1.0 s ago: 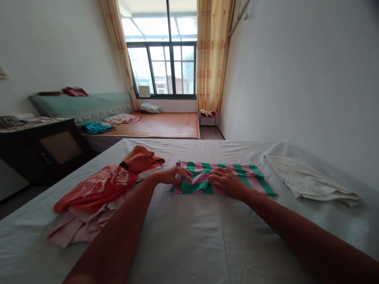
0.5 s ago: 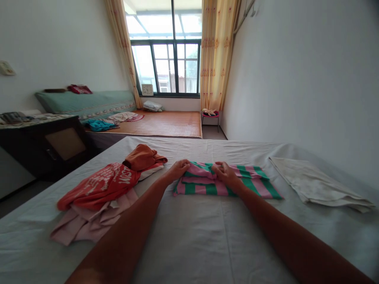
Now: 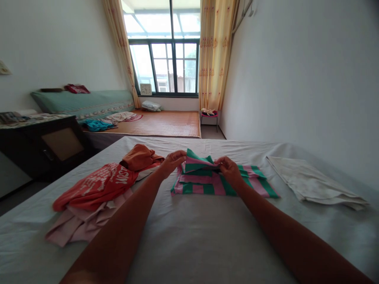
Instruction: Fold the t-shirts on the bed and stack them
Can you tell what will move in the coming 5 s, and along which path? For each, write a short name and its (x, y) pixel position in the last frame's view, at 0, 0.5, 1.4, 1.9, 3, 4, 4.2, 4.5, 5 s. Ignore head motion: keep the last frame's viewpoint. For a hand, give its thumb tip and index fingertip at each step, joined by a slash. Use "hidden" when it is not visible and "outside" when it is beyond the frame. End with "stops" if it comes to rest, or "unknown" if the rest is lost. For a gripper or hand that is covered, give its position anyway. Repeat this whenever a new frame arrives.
left hand: (188, 158)/(188, 158) (188, 160)/(189, 160) (188, 168)/(188, 165) (185, 175)/(192, 167) (202, 173)/(206, 170) (200, 175)/(197, 166) stops
right hand: (219, 166)/(217, 163) (210, 167)/(210, 170) (214, 166)/(214, 162) (213, 173)/(212, 168) (242, 166)/(241, 165) (257, 171)/(252, 172) (260, 173)/(255, 170) (259, 172)/(255, 172) (247, 174)/(240, 169)

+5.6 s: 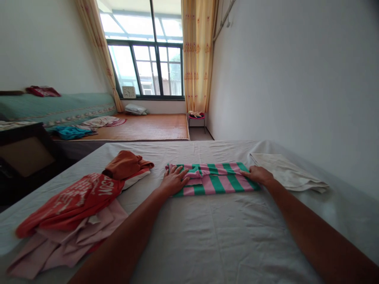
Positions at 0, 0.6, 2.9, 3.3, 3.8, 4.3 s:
green and pink striped t-shirt: (212, 179) (186, 180) (293, 169) stops
orange cartoon-print t-shirt: (126, 165) (126, 165) (126, 165) (126, 165) (141, 165) (200, 176)
left hand: (189, 179)/(189, 170) (172, 157)/(177, 162) (174, 174)/(176, 173) (161, 172)/(163, 168) (146, 162)/(147, 163) (185, 148)/(188, 147)
right hand: (240, 172)/(249, 176) (189, 164)/(193, 165) (312, 172)/(318, 169) (238, 167)/(235, 161) (211, 181)/(206, 180) (221, 169)/(216, 170)

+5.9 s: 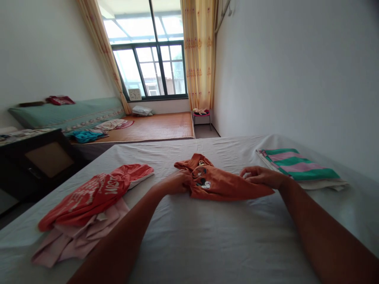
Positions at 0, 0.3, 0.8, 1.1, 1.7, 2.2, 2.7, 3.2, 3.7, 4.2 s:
orange cartoon-print t-shirt: (218, 181) (221, 159) (196, 128) (210, 171) (210, 171) (210, 173) (211, 180) (211, 181) (206, 167) (207, 165)
left hand: (187, 192)/(193, 188) (179, 161)/(179, 156) (167, 116)/(167, 106) (173, 184)/(181, 177) (183, 197)/(185, 193) (173, 194)/(179, 191) (171, 205)/(174, 204) (173, 206)/(177, 204) (174, 168)/(175, 170) (173, 171)/(172, 163)
right hand: (247, 181)/(241, 179) (270, 148)/(267, 146) (249, 115)/(249, 111) (245, 176)/(245, 175) (245, 196)/(231, 187) (259, 186)/(255, 187) (260, 189)/(252, 186) (261, 184)/(253, 184) (241, 158)/(242, 158) (249, 167)/(247, 151)

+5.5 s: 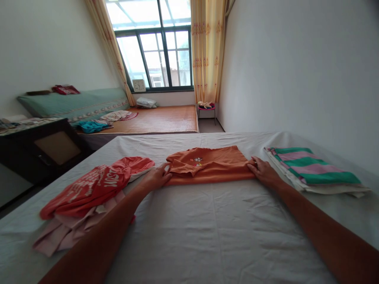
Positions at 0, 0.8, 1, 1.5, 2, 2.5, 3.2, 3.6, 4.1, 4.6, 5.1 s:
left hand: (172, 175)/(173, 166) (196, 188)/(202, 186) (176, 170)/(180, 169) (173, 173)/(176, 166) (179, 173)/(183, 160) (177, 169)/(179, 154) (175, 167)/(182, 164) (171, 166)/(180, 163) (173, 172)/(175, 167) (185, 178)/(187, 168) (187, 178)/(189, 174)
right hand: (249, 165)/(250, 158) (234, 175)/(230, 166) (239, 170)/(232, 162) (198, 161)/(198, 165) (198, 166)/(198, 157) (198, 167)/(192, 171) (204, 165)/(197, 165) (198, 164)/(192, 162) (192, 173)/(186, 170) (189, 172)/(182, 171) (240, 163)/(239, 157)

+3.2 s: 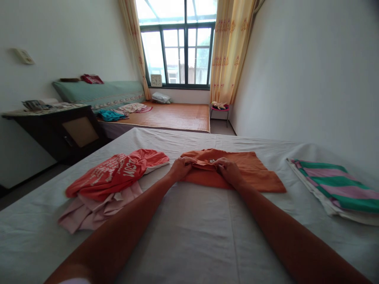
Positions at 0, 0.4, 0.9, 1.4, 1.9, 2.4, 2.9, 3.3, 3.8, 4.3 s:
orange cartoon-print t-shirt: (230, 170) (230, 170) (230, 170) (230, 169) (225, 170) (222, 171) (224, 173) (219, 171) (223, 170) (225, 170)
left hand: (190, 165)/(198, 163) (187, 163)/(196, 161) (188, 170)/(191, 164) (201, 178)/(203, 168) (203, 178)/(205, 174) (195, 155)/(195, 154) (200, 173)/(205, 177) (177, 143)/(179, 136) (192, 158)/(193, 146) (193, 155)/(194, 146)
right hand: (220, 167)/(213, 166) (215, 165)/(208, 162) (208, 174)/(202, 169) (206, 173)/(197, 170) (258, 170)/(256, 163) (243, 157)/(240, 149) (217, 165)/(213, 159) (222, 140)/(222, 134) (259, 165)/(260, 158) (258, 171)/(260, 163)

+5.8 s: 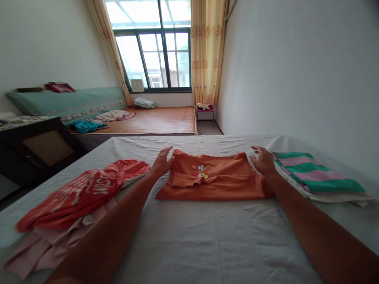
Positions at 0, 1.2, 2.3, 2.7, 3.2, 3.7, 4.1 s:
orange cartoon-print t-shirt: (212, 177) (212, 177) (214, 184) stops
left hand: (174, 157)/(175, 148) (181, 154)/(180, 154) (172, 178)/(180, 169) (178, 165)/(179, 164) (178, 182)/(178, 182) (177, 185)/(177, 180) (184, 173)/(187, 170)
right hand: (251, 153)/(251, 146) (241, 162)/(239, 152) (256, 176)/(254, 175) (258, 166)/(253, 165) (249, 166)/(251, 167) (233, 159)/(232, 162) (201, 189)/(202, 163)

